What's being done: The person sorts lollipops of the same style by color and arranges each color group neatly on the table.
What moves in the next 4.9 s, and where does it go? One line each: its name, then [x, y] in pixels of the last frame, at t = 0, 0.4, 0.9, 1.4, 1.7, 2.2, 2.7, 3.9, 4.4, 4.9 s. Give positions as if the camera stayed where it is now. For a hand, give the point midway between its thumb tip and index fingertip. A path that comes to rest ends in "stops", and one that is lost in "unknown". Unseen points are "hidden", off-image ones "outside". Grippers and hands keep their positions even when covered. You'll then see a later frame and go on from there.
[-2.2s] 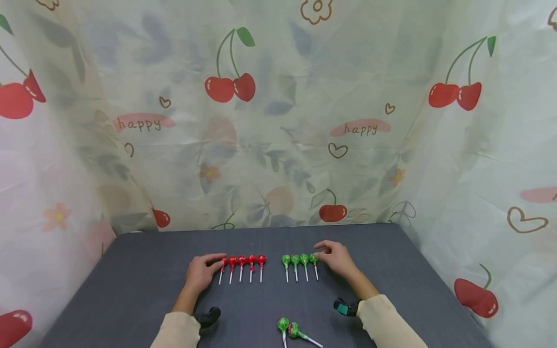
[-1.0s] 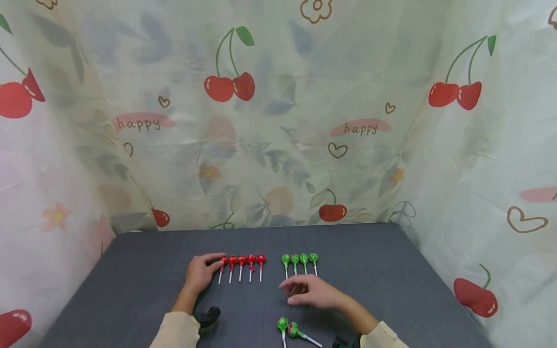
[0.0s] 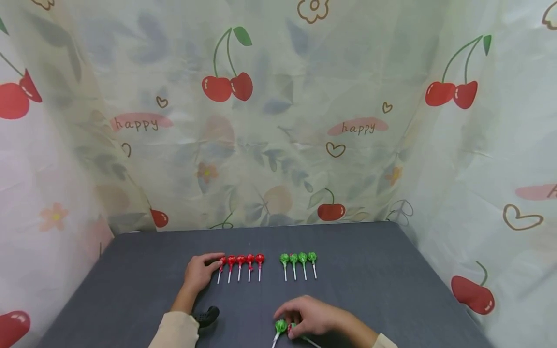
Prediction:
green lollipop: [295, 331] [299, 325] [309, 300] [320, 276] [317, 280] [312, 282] [313, 283] [322, 263] [328, 258] [324, 258]
right hand: [282, 323] [287, 318] [300, 292] [314, 268] [321, 262] [319, 266] [312, 278] [319, 261] [324, 254] [322, 253]

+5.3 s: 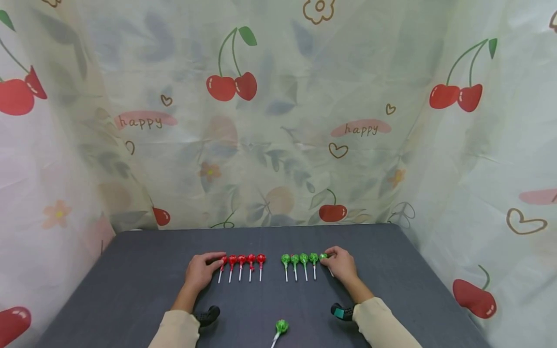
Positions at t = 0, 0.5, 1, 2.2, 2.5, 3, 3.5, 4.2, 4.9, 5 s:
green lollipop: [281, 329] [281, 329] [281, 329] [281, 329] [281, 329] [281, 329] [281, 329] [281, 327] [289, 312] [293, 305]
right hand: [322, 254] [323, 254] [323, 254] [323, 251] [326, 251] [306, 266] [284, 298] [276, 322] [285, 306] [288, 299]

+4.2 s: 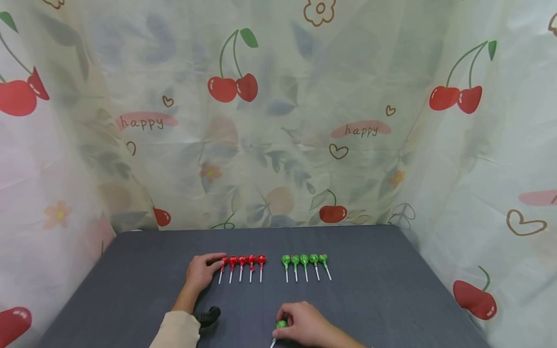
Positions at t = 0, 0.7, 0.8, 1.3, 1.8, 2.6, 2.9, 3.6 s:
green lollipop: [281, 328] [289, 312] [293, 306] [315, 270] [332, 258] stops
right hand: [276, 323] [285, 307] [289, 300] [310, 265] [326, 253] stops

